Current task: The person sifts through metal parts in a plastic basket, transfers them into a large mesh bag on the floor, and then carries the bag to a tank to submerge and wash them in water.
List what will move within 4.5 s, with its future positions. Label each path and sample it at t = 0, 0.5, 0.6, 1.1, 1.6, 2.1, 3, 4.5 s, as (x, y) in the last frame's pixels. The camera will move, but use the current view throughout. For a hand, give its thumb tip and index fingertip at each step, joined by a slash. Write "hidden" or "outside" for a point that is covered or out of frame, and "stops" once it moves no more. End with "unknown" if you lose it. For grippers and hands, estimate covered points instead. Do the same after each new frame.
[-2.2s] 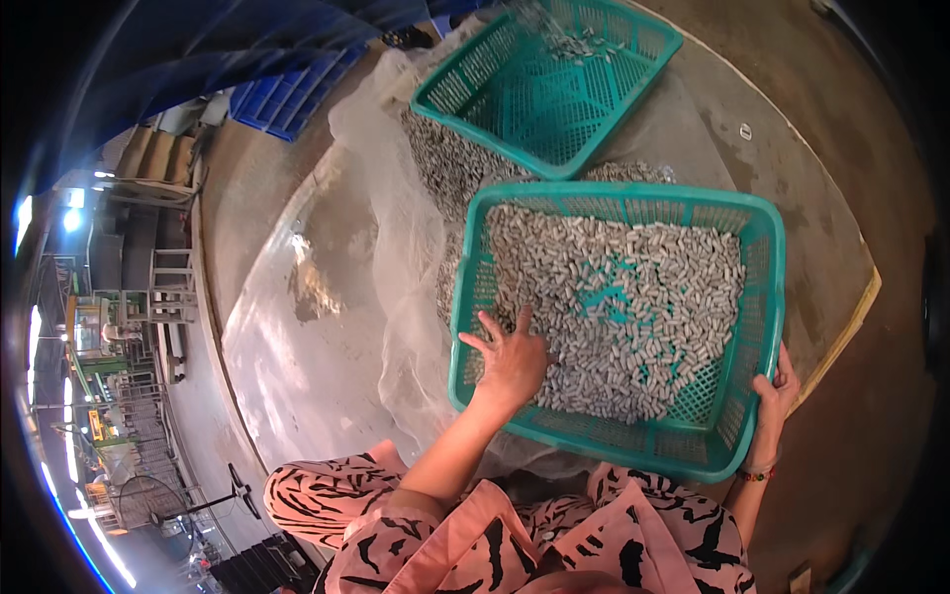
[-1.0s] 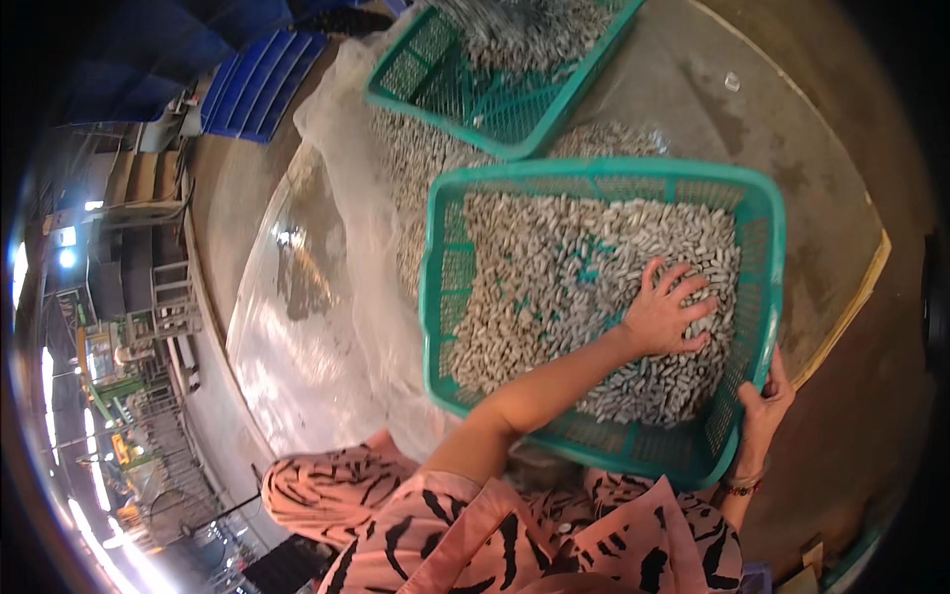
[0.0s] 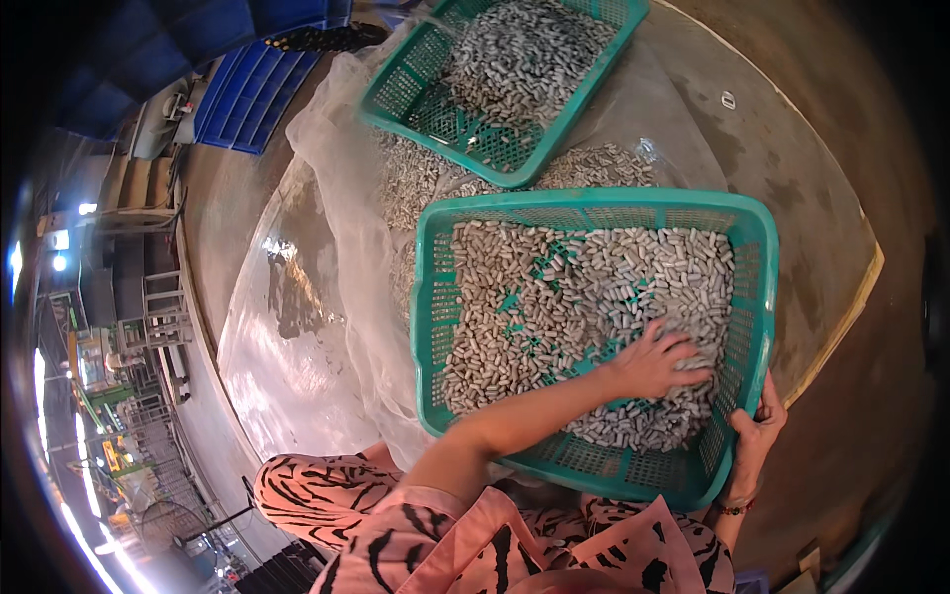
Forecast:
left hand: (672, 381)/(705, 372) (516, 295)/(527, 267) (513, 344)/(514, 305) (687, 314)/(717, 294) (544, 275)/(552, 249) (540, 67)/(538, 66) (312, 337)/(299, 333) (651, 376)/(667, 348)
right hand: (739, 413)/(759, 355) (743, 411)/(764, 356) (741, 411)/(760, 354) (740, 414)/(759, 360) (735, 414)/(752, 364) (737, 418)/(752, 372) (769, 395)/(786, 349) (765, 394)/(779, 344)

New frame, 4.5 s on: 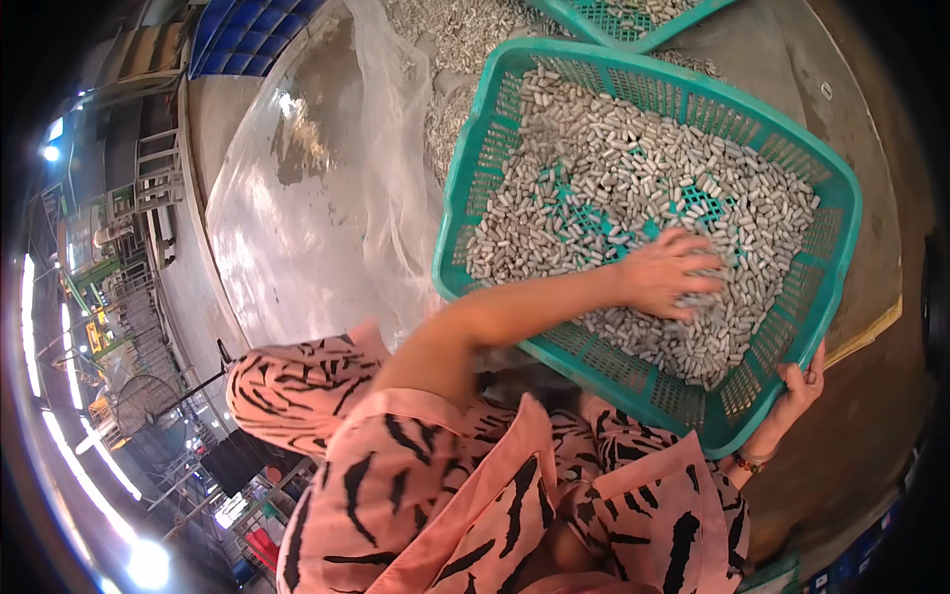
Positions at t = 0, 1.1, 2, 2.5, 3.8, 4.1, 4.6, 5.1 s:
left hand: (688, 301)/(714, 279) (741, 226)/(757, 192) (740, 204)/(754, 179) (651, 350)/(674, 333) (603, 340)/(637, 341) (764, 289)/(781, 283) (567, 297)/(589, 275) (675, 174)/(688, 157)

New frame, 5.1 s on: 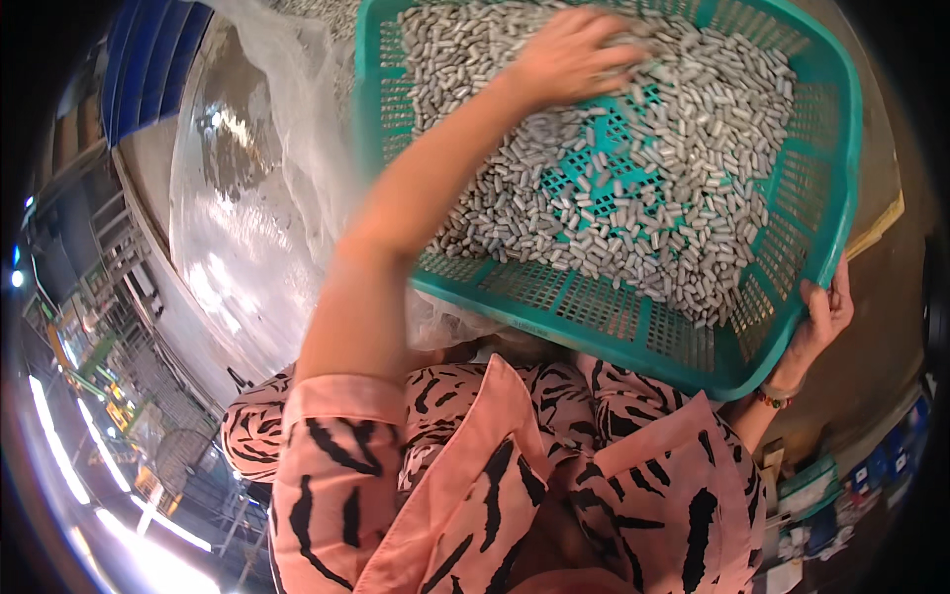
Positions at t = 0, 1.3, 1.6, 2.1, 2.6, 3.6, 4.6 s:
green plastic basket of metal parts: (606, 171) (601, 153) stops
left hand: (624, 78)/(636, 56) (567, 245)/(573, 219) (737, 137)/(754, 118) (519, 122)/(499, 85) (558, 67)/(555, 34) (514, 92)/(506, 65) (476, 47)/(459, 22)

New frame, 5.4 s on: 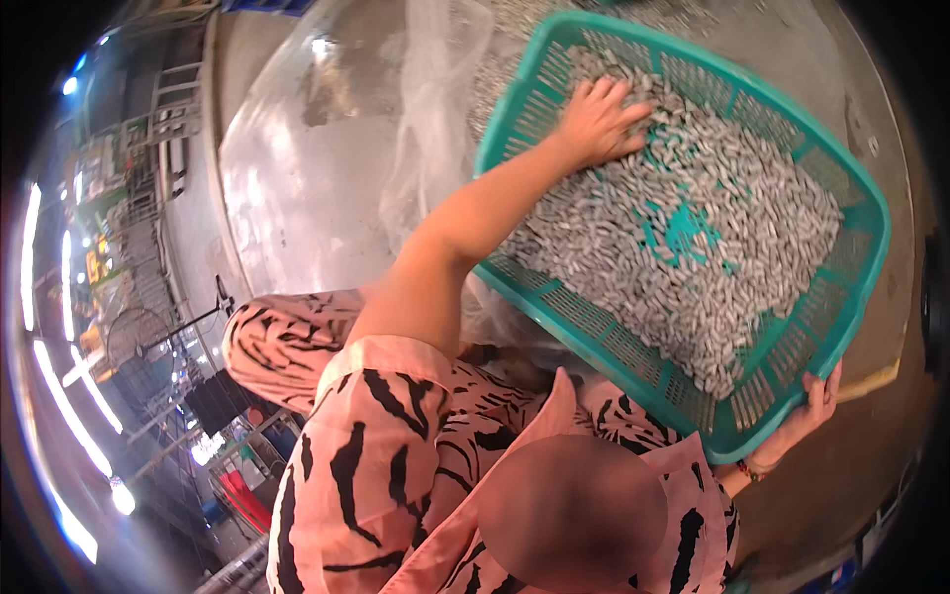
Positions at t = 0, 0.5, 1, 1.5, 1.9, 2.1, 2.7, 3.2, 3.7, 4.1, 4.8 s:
green plastic basket of metal parts: (677, 230) (676, 226) (659, 223) (652, 225) (662, 225) (640, 218) (603, 171) (525, 75) (662, 140) (755, 191) (743, 221)
left hand: (655, 144)/(662, 116) (731, 295)/(755, 255) (580, 223)/(594, 182) (719, 196)/(749, 179) (568, 263)/(606, 234) (508, 163)/(510, 126) (371, 85)/(373, 83) outside unknown
right hand: (813, 384)/(833, 354) (805, 372)/(821, 344) (793, 356)/(813, 325) (790, 367)/(810, 335) (797, 358)/(817, 327) (787, 349)/(810, 323) (769, 325)/(781, 305) (571, 284)/(609, 248) (573, 424)/(549, 395) unknown

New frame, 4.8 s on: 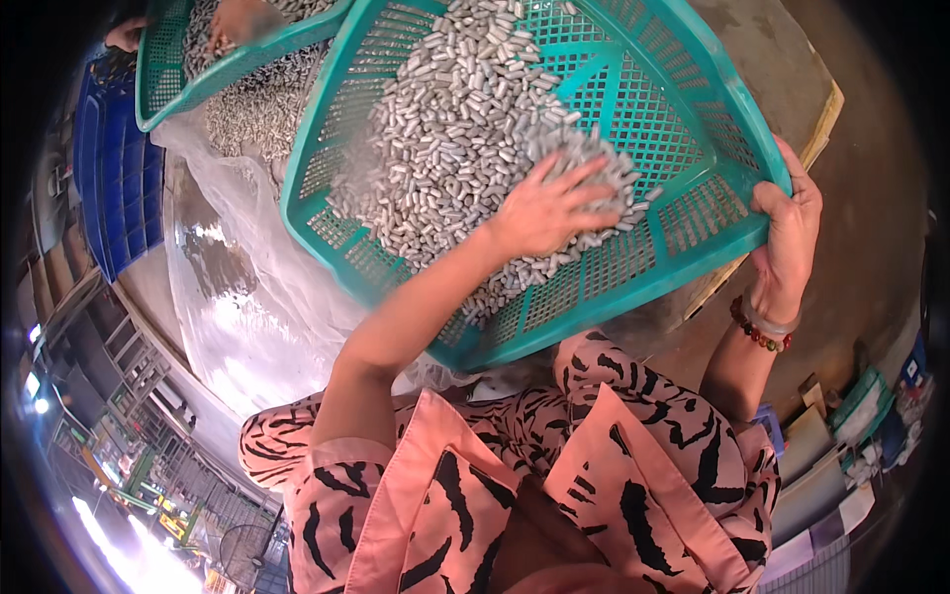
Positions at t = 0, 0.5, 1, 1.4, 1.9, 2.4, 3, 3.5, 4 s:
left hand: (580, 220)/(615, 210) (457, 112)/(474, 81) (581, 236)/(610, 239) (532, 94)/(554, 66) (558, 256)/(585, 248) (536, 79)/(545, 50) (567, 171)/(602, 162) (438, 151)/(430, 128) (617, 75)/(626, 52)
right hand: (756, 191)/(752, 133) (769, 200)/(773, 131) (762, 203)/(766, 139) (761, 199)/(765, 137) (757, 203)/(760, 147) (759, 198)/(762, 140) (755, 208)/(760, 151) (761, 204)/(764, 148) (755, 216)/(760, 157)

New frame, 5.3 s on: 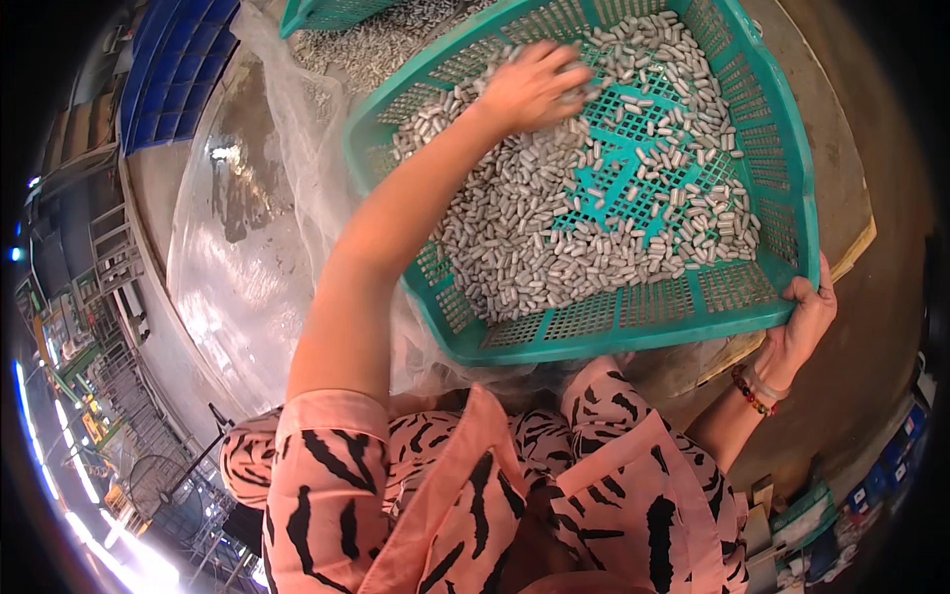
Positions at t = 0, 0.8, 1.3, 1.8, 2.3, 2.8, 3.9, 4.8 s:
left hand: (580, 98)/(589, 74) (559, 128)/(553, 89) (660, 150)/(656, 120) (529, 209)/(517, 179) (616, 133)/(619, 100) (591, 222)/(586, 183) (638, 240)/(624, 199) (609, 265)/(618, 218)

